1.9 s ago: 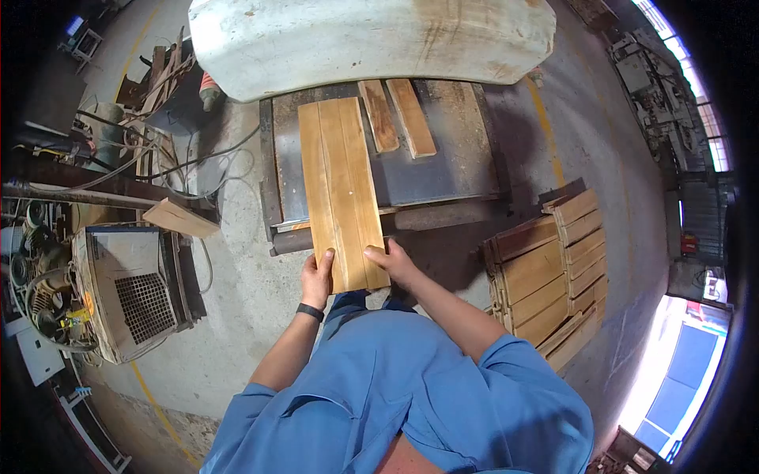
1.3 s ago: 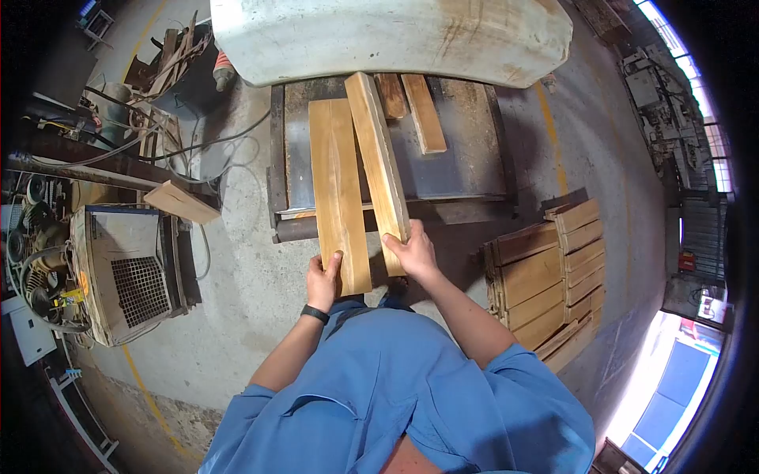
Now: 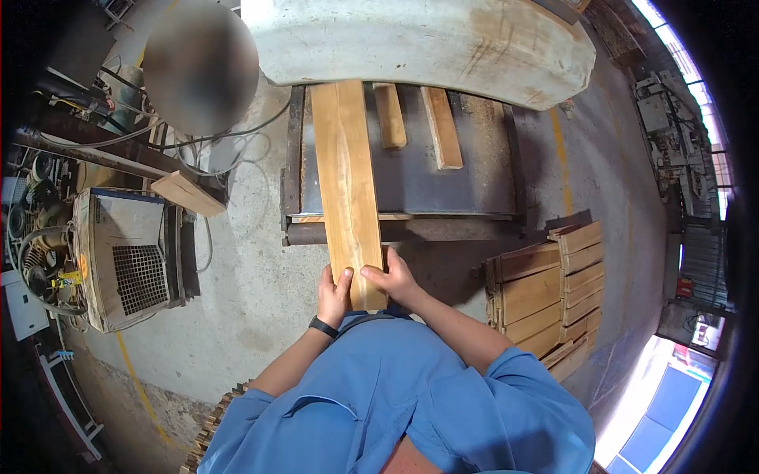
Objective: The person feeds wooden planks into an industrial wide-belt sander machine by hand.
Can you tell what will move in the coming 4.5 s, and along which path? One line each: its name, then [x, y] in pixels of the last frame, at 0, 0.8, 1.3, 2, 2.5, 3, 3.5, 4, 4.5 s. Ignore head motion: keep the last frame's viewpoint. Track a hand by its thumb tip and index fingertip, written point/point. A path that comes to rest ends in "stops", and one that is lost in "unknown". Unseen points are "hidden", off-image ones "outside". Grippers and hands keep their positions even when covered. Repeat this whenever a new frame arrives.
wooden plank: [333, 196] [343, 228] [389, 250] [417, 216] [400, 148] [397, 116] [396, 101] [400, 93] [396, 74]
wooden plank: [361, 196] [431, 228] [518, 252] [494, 204] [479, 150] [469, 122] [465, 105] [462, 95] [458, 96]
reddish wooden plank: [441, 128] [441, 128] [441, 128] [441, 128] [441, 128] [441, 128] [441, 118] [440, 105] [437, 98]
left hand: [347, 269]/[341, 265] [320, 265]/[354, 273] [354, 279]/[383, 276] [391, 292]/[392, 255] [374, 216]/[385, 182] [373, 181]/[385, 150] [377, 158]/[387, 126] [385, 137]/[392, 106] [391, 122]/[392, 94]
right hand: [362, 270]/[375, 251] [445, 284]/[441, 276] [519, 288]/[504, 281] [483, 287]/[500, 245] [484, 209]/[487, 173] [473, 159]/[477, 125] [456, 151]/[460, 121] [452, 123]/[457, 101] [448, 113]/[462, 111]

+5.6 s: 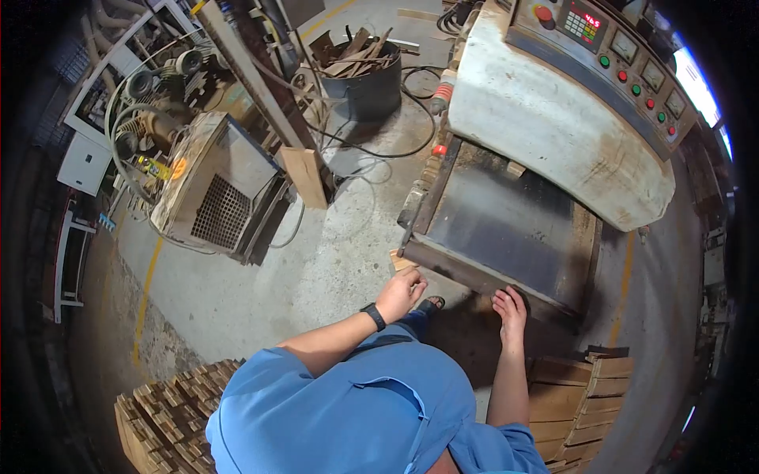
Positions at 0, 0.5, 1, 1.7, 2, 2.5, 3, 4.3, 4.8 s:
clear air hose: [279, 81] [279, 81] [277, 107] [308, 324] [318, 339] [294, 315] [248, 260] [266, 209] [329, 252]
left hand: [424, 284]/[422, 284] [331, 122]/[334, 98] [315, 163]/[315, 163] [236, 252]/[236, 249] [236, 250]/[251, 240] [282, 297]/[289, 298] [199, 102]/[207, 85] [211, 1]/outside [204, 6]/outside
right hand: [508, 296]/[507, 288] [446, 345]/[449, 338] [381, 304]/[386, 302] [419, 375]/[414, 381] [426, 373]/[424, 374] [370, 318]/[373, 310] [332, 255]/[333, 249] [409, 267]/[418, 272] [435, 246]/[442, 253]

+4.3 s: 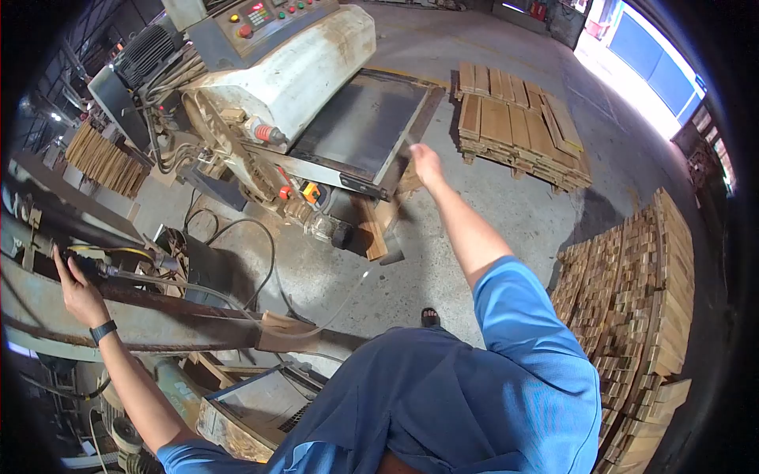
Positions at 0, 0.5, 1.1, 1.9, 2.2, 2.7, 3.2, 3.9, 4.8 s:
clear air hose: [346, 302] [410, 199] [336, 334] [403, 213] [359, 185] [363, 183] [368, 185] [418, 225] hidden
left hand: [69, 258]/[55, 246] [71, 259]/[55, 241] [73, 278]/[58, 257] [73, 281]/[57, 260] [73, 289]/[58, 266] [77, 269]/[63, 238] [54, 285]/[47, 266] [400, 277]/[390, 266] [492, 215]/[489, 217]
right hand: [413, 145]/[414, 147] [402, 117]/[404, 120] [470, 314]/[474, 313] [413, 141]/[416, 145] [380, 92]/[385, 95] [403, 104]/[407, 110] [379, 124]/[380, 129] [395, 247]/[385, 245] [616, 266]/[624, 269]

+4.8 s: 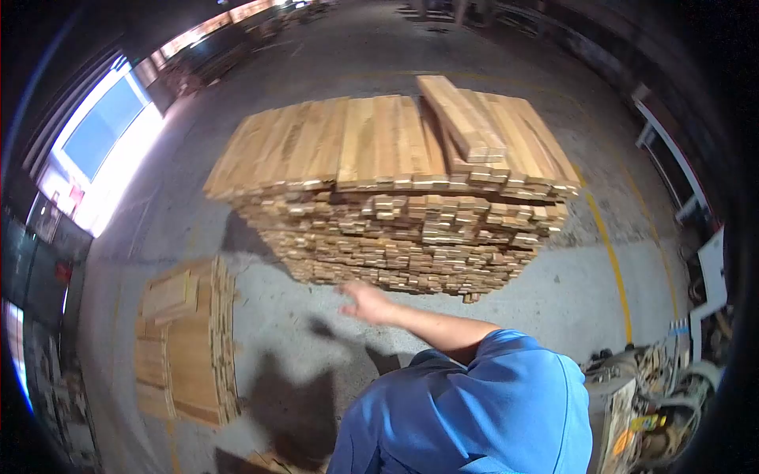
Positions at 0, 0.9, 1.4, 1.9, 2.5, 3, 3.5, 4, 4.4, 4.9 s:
wooden plank: [451, 116] [458, 112] [393, 156] [375, 156] [364, 156] [355, 150] [358, 152] [377, 160] [385, 181] [380, 195]
wooden plank: [467, 116] [479, 111] [416, 157] [396, 156] [384, 161] [375, 155] [377, 157] [397, 161] [407, 181] [408, 191]
wooden plank: hidden hidden [454, 114] [439, 115] [444, 93] [425, 109] [428, 113] [431, 149] [435, 167] [427, 188]
wooden plank: hidden hidden hidden hidden [450, 102] [440, 112] [441, 114] [450, 150] [455, 168] [444, 182]
wooden plank: hidden hidden hidden hidden [456, 110] [456, 113] [455, 114] [469, 155] [474, 171] [467, 178]
left hand: [330, 440]/[332, 440] [435, 175]/[445, 178] [385, 194]/[393, 194] [363, 196]/[369, 197] [336, 201]/[339, 199] [330, 188]/[341, 192] [335, 194]/[342, 200] [368, 193]/[383, 196] [376, 220]/[393, 220] [377, 238]/[397, 237]
right hand: [342, 310]/[339, 291] [467, 169]/[478, 143] [465, 173]/[455, 147] [461, 169]/[453, 153] [476, 82]/[477, 84] [453, 134]/[469, 122] [446, 162]/[456, 142] [475, 182]/[479, 178] [483, 212]/[470, 207] [489, 218]/[477, 224]

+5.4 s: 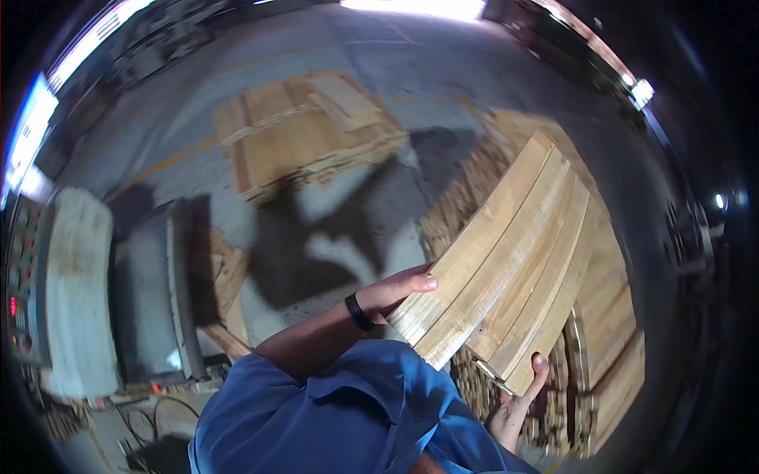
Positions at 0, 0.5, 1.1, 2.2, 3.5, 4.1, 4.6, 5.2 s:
wooden plank: [472, 237] [433, 321] [196, 360] [179, 388] stops
wooden plank: [498, 258] [464, 292] [207, 330] [185, 372] stops
wooden plank: [522, 267] [501, 279] [182, 288] [181, 308] [183, 306] [187, 308] [188, 307] [180, 316]
wooden plank: [541, 278] [542, 288] [183, 266] [168, 270] [189, 264] [189, 264] [189, 264] [158, 263]
wooden plank: [561, 293] [590, 309] [187, 239] [164, 249] [172, 242] [156, 238] [129, 245] [129, 245]
left hand: [436, 283]/[458, 271] [440, 413]/[445, 364] [229, 398]/[235, 369] [218, 336]/[213, 349] [208, 314]/[219, 316] [211, 321]/[222, 322] [209, 316]/[222, 318] [191, 336]/[203, 311]
right hand: [543, 355]/[532, 335] [579, 342]/[550, 325] [248, 257]/[236, 264] [204, 257]/[215, 261] [199, 241]/[213, 243] [220, 230]/[194, 232] [191, 247]/[192, 233] [192, 255]/[200, 266]

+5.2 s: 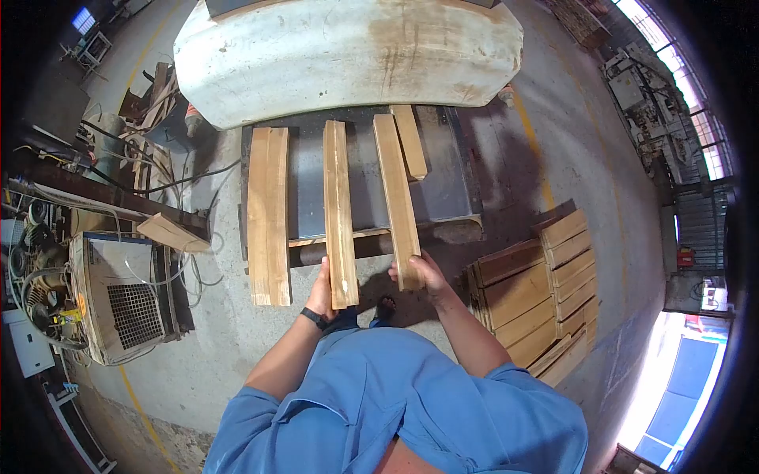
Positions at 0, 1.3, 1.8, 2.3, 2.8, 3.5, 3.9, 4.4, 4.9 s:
wooden plank: [257, 216] [257, 216] [257, 216] [257, 216] [262, 215] [292, 216] [371, 203] [380, 217] [377, 214]
wooden plank: [277, 216] [277, 216] [277, 216] [277, 216] [281, 215] [316, 209] [401, 205] [426, 200] [414, 211]
wooden plank: [339, 213] [329, 216] [338, 215] [350, 190] [338, 138] stops
wooden plank: [397, 201] [373, 126] [373, 126] [373, 126] hidden hidden hidden hidden hidden
left hand: [323, 258]/[353, 264] [329, 269]/[352, 268] [332, 267]/[359, 271] [338, 277]/[330, 265] [255, 273]/[252, 274] [316, 287]/[316, 286] [372, 295]/[361, 284] [377, 275]/[369, 276] [387, 279]/[381, 266]
right hand: [412, 258]/[400, 254] [365, 210]/[371, 194] [355, 252]/[359, 232] [364, 277]/[351, 252] [299, 231]/[309, 233] [331, 281]/[342, 266] [389, 294]/[398, 272] [436, 276]/[455, 256] [419, 297]/[434, 265]

